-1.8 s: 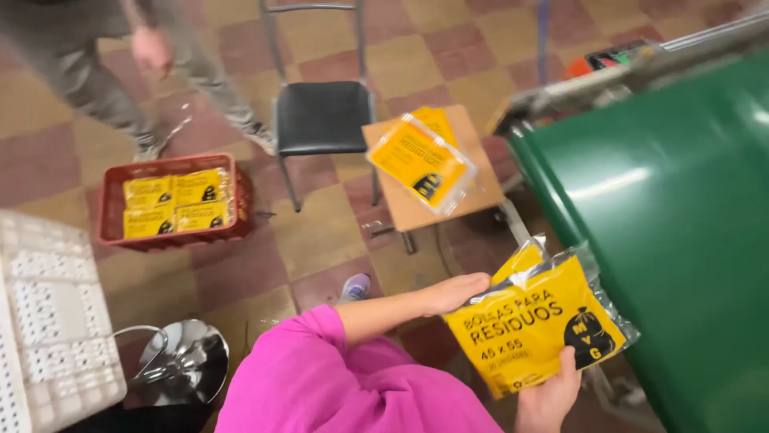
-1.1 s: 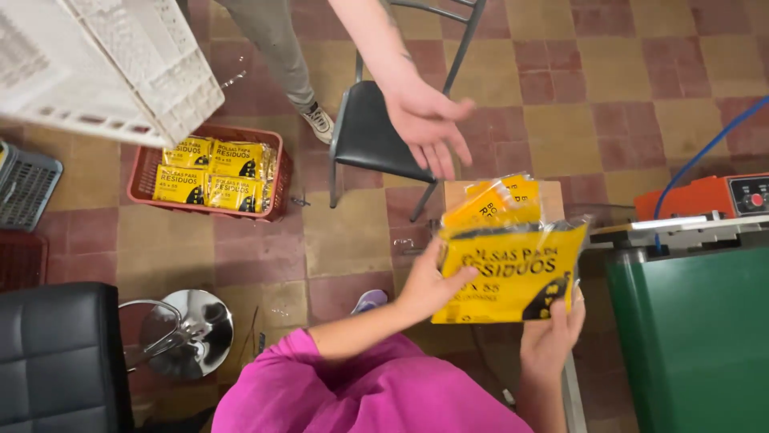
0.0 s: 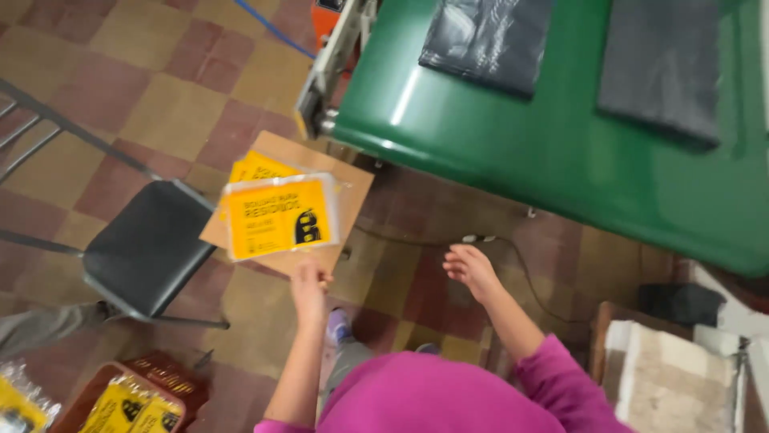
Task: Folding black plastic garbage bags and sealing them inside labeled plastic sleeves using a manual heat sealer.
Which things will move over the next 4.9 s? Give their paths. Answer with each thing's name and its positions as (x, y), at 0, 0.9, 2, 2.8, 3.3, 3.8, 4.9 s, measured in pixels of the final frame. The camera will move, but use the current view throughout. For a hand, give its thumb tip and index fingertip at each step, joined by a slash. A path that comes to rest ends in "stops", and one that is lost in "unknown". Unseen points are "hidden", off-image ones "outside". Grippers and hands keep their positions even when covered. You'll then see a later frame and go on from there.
black garbage bag stack: (490, 38) (485, 66) (481, 66) (488, 64) (477, 76) (489, 99) (502, 109)
left hand: (312, 261)/(322, 270) (408, 151)/(415, 136) (444, 47)/(438, 47) (433, 38)/(429, 34) (454, 88)/(448, 48) (476, 133)/(468, 134) (580, 182)/(570, 138)
right hand: (459, 248)/(452, 248) (501, 181)/(491, 190) (524, 44)/(535, 30) (527, 104)/(524, 93) (486, 86)/(512, 57) (472, 157)/(463, 144) unknown

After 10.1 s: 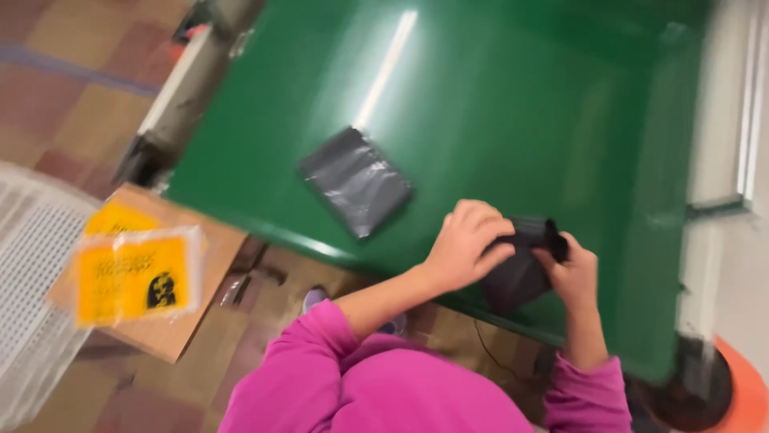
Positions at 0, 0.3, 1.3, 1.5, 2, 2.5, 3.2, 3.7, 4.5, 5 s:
black garbage bag stack: (356, 182) (356, 182) (356, 182) (356, 182) (356, 182) (356, 182) (356, 182) (356, 182) (392, 199) (409, 212)
black garbage bag stack: (519, 262) (524, 236) (527, 292) (553, 330) (545, 316) (517, 302) (500, 291) (513, 306) hidden hidden
yellow labeled plastic sleeve: hidden (128, 279) (329, 181) (510, 188) (520, 201) (535, 209) (554, 231) (532, 251) (544, 244) (544, 244)
left hand: (512, 253)/(509, 236) (260, 269)/(252, 267) (384, 208)/(388, 205) (528, 233)/(528, 230) (542, 252)/(537, 242) (532, 259)/(532, 245) (491, 243)/(481, 236) (482, 270)/(469, 273) (383, 170)/(375, 160) (201, 292)/(185, 291)
right hand: (536, 250)/(551, 240) (549, 249)/(556, 253) (557, 299)/(556, 292) (585, 341)/(582, 328) (569, 333)/(569, 320) (544, 286)/(550, 280) (554, 298)/(548, 312) unknown

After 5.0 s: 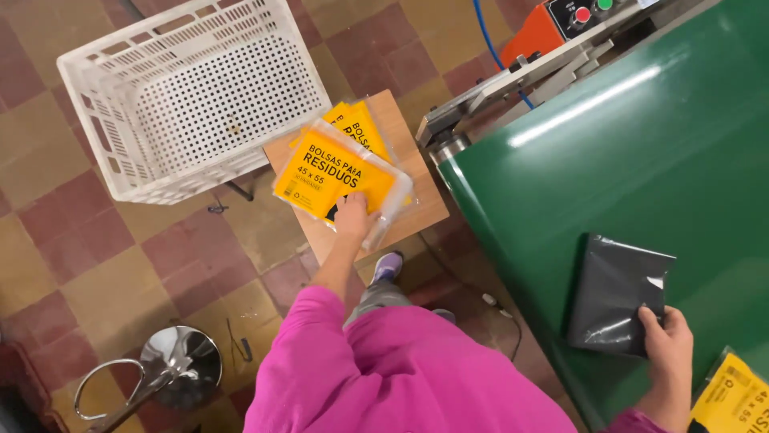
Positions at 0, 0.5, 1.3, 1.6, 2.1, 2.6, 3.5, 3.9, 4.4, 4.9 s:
black garbage bag stack: (620, 295) (592, 312) (590, 355) (567, 331) (594, 338) (569, 313) hidden hidden hidden hidden
yellow labeled plastic sleeve: (339, 178) (380, 190) (753, 287) outside (757, 293) (712, 277) outside outside outside outside
left hand: (377, 212)/(365, 201) (390, 189)/(391, 192) (654, 321)/(662, 307) (668, 323)/(677, 317) (652, 321)/(653, 309) (581, 252)/(582, 245) outside outside outside outside
right hand: (642, 304)/(646, 302) (620, 333)/(622, 324) (624, 386)/(624, 374) (609, 342)/(609, 336) (633, 325)/(626, 331) (651, 306)/(638, 314) outside outside outside outside

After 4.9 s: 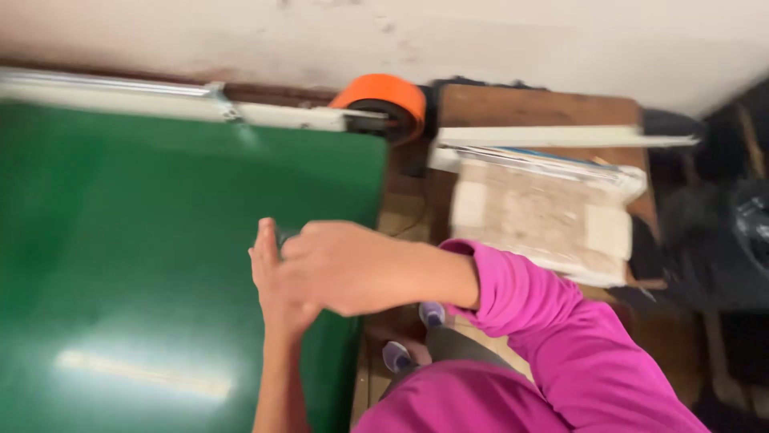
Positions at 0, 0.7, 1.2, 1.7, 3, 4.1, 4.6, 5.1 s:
yellow labeled plastic sleeve: hidden (545, 238) (565, 230) (590, 209) (580, 213) stops
yellow labeled plastic sleeve: (394, 265) (535, 235) (502, 209) (508, 199) (508, 192) (506, 198) stops
small piece of cracker: hidden hidden (607, 166) (607, 166) (607, 166) (607, 166) (622, 161) outside
left hand: (332, 267)/(284, 232) (512, 205)/(512, 210) (492, 162)/(482, 171) (540, 184)/(519, 161) (569, 193)/(547, 163) (593, 166)/(606, 157) (612, 157)/(613, 155) outside
right hand: (316, 291)/(289, 287) (582, 217)/(582, 224) (606, 202)/(605, 198) (588, 199)/(598, 171) (605, 138)/(618, 138) (598, 147)/(601, 149) (604, 146)/(607, 151) (594, 154)/(601, 154)

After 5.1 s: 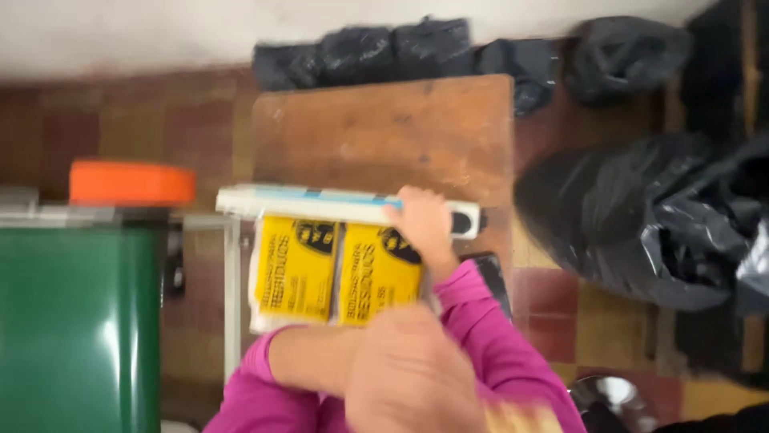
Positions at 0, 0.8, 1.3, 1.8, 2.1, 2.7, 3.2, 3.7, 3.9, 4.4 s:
yellow labeled plastic sleeve: (380, 274) (380, 274) (380, 274) (380, 274) (380, 274) (380, 274) (380, 281) (358, 308) (298, 401) outside
yellow labeled plastic sleeve: (296, 267) (296, 267) (296, 267) (296, 267) (296, 267) (304, 264) (319, 262) (247, 334) outside outside
white manual heat sealer: (348, 208) (343, 212) (328, 218) (326, 214) (329, 217) (321, 221) (330, 223) (330, 223) (330, 223) hidden
left hand: (442, 356)/(460, 324) outside (323, 343)/(321, 354) (448, 342)/(445, 332) (452, 432)/(453, 417) (289, 290)/(257, 276) (297, 284)/(265, 278) (233, 384)/(219, 387) outside outside
right hand: (387, 210)/(404, 204) (391, 213)/(409, 204) (379, 219)/(395, 210) (381, 217)/(399, 209) (380, 217)/(398, 212) (389, 214)/(394, 209) (411, 268)/(427, 259) (373, 305)/(369, 288) (309, 385)/(295, 370) outside

